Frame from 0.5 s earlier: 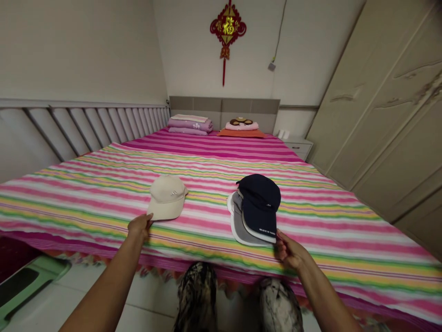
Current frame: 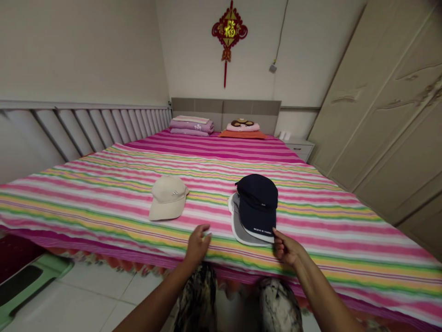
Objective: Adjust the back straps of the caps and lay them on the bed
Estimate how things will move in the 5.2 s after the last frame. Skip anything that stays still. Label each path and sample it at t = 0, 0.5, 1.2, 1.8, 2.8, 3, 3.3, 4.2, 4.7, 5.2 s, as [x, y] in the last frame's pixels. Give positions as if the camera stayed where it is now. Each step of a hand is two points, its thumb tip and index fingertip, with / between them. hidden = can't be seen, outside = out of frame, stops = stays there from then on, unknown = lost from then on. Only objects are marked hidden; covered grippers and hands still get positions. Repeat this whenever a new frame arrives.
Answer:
navy cap: [258, 203] [256, 199] [270, 245] outside outside outside [250, 326] [242, 289] [161, 164] [163, 193]
left hand: [211, 234]/[209, 226] [243, 213]/[237, 216] [231, 257]/[237, 244] [242, 264]/[247, 251] [252, 268]/[248, 263] [235, 251]/[234, 253] [228, 237]/[226, 237] [209, 316]/[219, 298] [149, 187]/[151, 178] [155, 211]/[155, 207]
right hand: [271, 227]/[280, 238] [266, 222]/[272, 233] [288, 236]/[284, 224] [287, 268]/[268, 265] [276, 259]/[280, 269] [293, 245]/[291, 250] [278, 279]/[269, 272] [276, 223]/[265, 215] [258, 255]/[250, 253] [260, 271]/[253, 271]

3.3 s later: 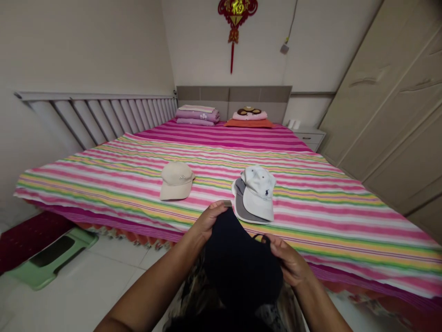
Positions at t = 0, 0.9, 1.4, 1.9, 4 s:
navy cap: [242, 260] [238, 243] [171, 144] [172, 173] [175, 179]
white cap with small pony logo: [258, 191] [258, 191] [258, 191] [258, 191] [258, 182]
left hand: [229, 209]/[227, 210] [213, 272]/[221, 260] [159, 169]/[161, 161] [164, 193]/[164, 189] [251, 195]/[247, 193]
right hand: [271, 242]/[264, 239] [274, 200]/[264, 193] [256, 228]/[249, 227] [258, 243]/[252, 243] [274, 206]/[273, 211]

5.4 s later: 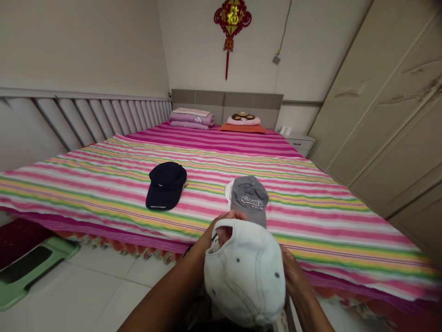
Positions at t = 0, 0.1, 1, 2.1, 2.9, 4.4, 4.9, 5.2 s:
white cap with small pony logo: [245, 270] [253, 266] [246, 299] [249, 303] [243, 289] [173, 154] [164, 183] [163, 182]
left hand: [235, 211]/[243, 219] [227, 212]/[240, 226] [241, 261]/[258, 259] [245, 251]/[247, 256] [226, 238]/[226, 237] [151, 159]/[152, 155] [150, 188]/[150, 185] [147, 188]/[147, 188]
right hand: [273, 248]/[273, 248] [278, 249]/[278, 247] [258, 246]/[261, 256] [258, 246]/[263, 258] [278, 230]/[277, 240] [235, 243]/[233, 243] [248, 249]/[248, 250] [256, 230]/[258, 233]

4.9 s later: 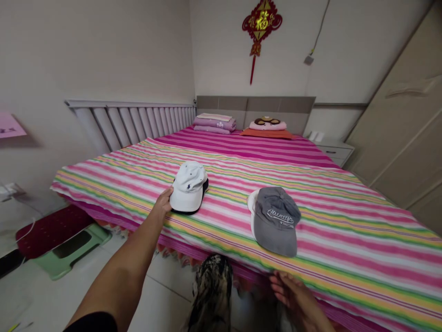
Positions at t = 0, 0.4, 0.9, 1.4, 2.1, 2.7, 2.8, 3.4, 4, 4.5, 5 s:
gray cap with Always lettering: [276, 219] [276, 219] [277, 212] [260, 229] [280, 315] outside outside [276, 314] [284, 322] [276, 323] [285, 329]
left hand: [175, 190]/[176, 187] [172, 190]/[172, 189] [194, 207]/[180, 191] unknown
right hand: [276, 271]/[275, 272] [285, 250]/[288, 254] [291, 233]/[295, 239] [278, 273]/[275, 270] [291, 260]/[280, 269] [289, 272]/[289, 277] [288, 270]/[288, 273] [295, 278]/[283, 267] [297, 268]/[292, 275] [292, 284]/[281, 275] [297, 275]/[294, 265]

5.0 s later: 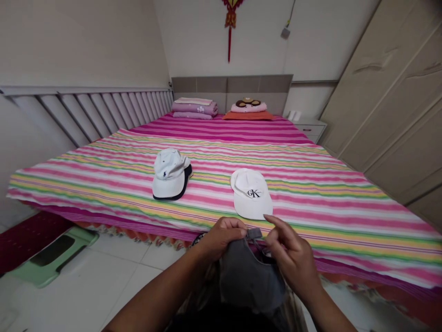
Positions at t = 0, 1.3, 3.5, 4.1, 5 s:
gray cap with Always lettering: [251, 274] [236, 260] [166, 174] stops
white CK cap: [251, 194] [251, 194] [251, 194] [255, 174] [247, 225]
left hand: [247, 232]/[246, 234] [210, 229]/[216, 210] [147, 182]/[147, 180] [194, 224]/[195, 221] [224, 221]/[229, 202]
right hand: [265, 233]/[263, 227] [253, 214]/[256, 220] [266, 223]/[266, 221] [265, 191]/[267, 190] [275, 216]/[267, 211]

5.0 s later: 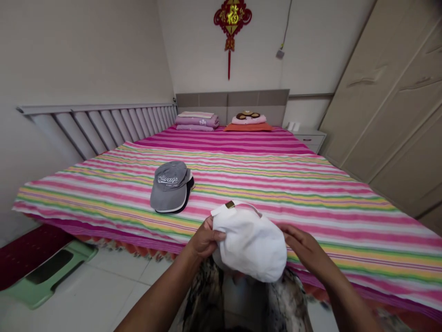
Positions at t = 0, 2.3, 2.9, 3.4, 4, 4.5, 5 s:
white CK cap: [250, 242] [247, 271] [201, 182] [168, 182] stops
left hand: [226, 237]/[231, 216] [210, 282]/[221, 274] [182, 201]/[184, 191] [154, 196]/[154, 191] [204, 263]/[204, 256] [227, 291]/[228, 299] [231, 292]/[227, 288]
right hand: [278, 231]/[270, 225] [267, 228]/[261, 227] [266, 231]/[263, 227] [256, 245]/[255, 242] [241, 282]/[237, 269] [234, 287]/[231, 276] [236, 293]/[234, 286]

